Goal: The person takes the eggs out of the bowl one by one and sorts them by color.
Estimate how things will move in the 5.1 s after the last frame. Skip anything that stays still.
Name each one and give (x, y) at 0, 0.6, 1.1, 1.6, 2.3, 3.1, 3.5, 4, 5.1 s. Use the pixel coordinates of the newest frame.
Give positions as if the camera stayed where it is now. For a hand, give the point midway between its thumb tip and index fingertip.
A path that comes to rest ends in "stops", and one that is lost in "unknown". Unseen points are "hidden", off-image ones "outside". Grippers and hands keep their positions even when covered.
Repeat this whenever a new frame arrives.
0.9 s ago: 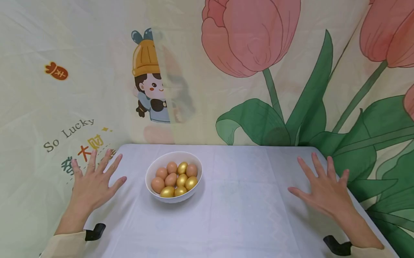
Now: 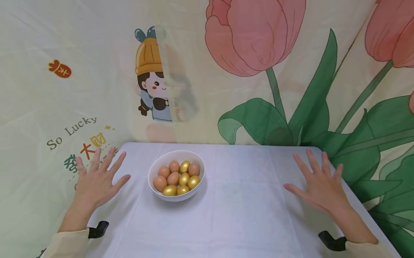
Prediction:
left hand: (124, 164) (134, 165) (142, 168) (145, 171) (149, 175) stops
right hand: (289, 170) (272, 164) (248, 160) (224, 161) (188, 159) (175, 162) (172, 165) (165, 167) (164, 162)

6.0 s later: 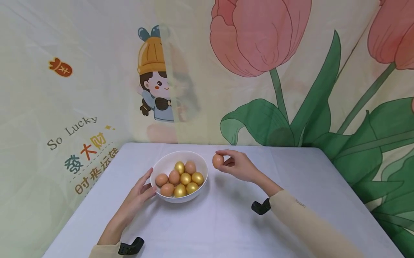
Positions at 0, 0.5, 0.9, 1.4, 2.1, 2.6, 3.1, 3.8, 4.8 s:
brown egg: (218, 161) (225, 169) stops
right hand: (215, 161) (224, 170) (223, 172) (222, 172) (224, 170) (222, 164) (204, 166) (175, 177) (159, 177)

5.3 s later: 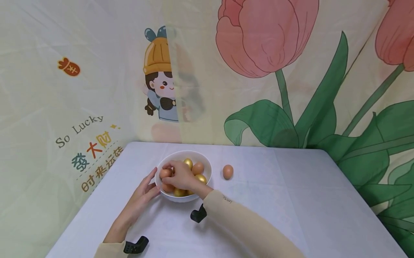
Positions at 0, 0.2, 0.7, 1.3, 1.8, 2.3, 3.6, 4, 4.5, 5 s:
brown egg: (166, 174) (165, 174) (165, 174) (183, 164) (210, 162) (233, 163) (242, 174) (240, 173) stops
right hand: (161, 175) (161, 173) (161, 174) (178, 166) (205, 164) (230, 164) (239, 175) (237, 175) stops

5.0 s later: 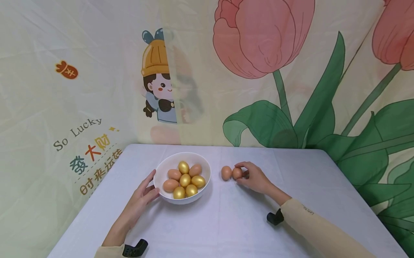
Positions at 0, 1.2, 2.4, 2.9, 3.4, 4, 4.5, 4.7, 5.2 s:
brown egg: (174, 174) (174, 174) (174, 174) (174, 174) (174, 174) (174, 174) (166, 178) stops
right hand: (234, 175) (232, 176) (226, 168) (198, 170) (176, 171) (169, 174) (163, 177) stops

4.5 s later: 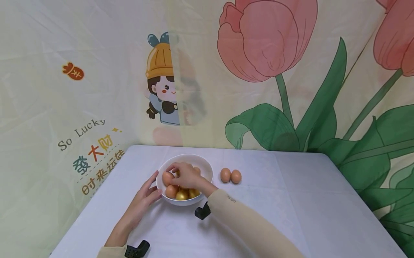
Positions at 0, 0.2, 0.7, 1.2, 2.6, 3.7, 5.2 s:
brown egg: (168, 178) (167, 180) (167, 179) (188, 169) (249, 175) stops
right hand: (165, 178) (164, 179) (164, 177) (184, 167) (247, 171) (246, 173) (245, 176)

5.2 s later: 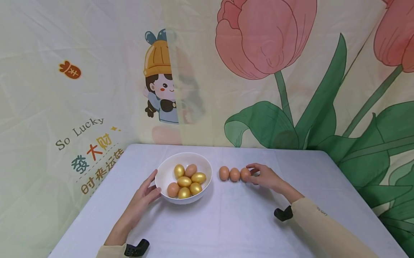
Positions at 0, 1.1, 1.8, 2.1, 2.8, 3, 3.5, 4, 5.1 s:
right hand: (244, 174) (233, 165) (205, 167) (198, 168) (185, 169) (184, 169) (182, 170) (179, 171) (184, 166)

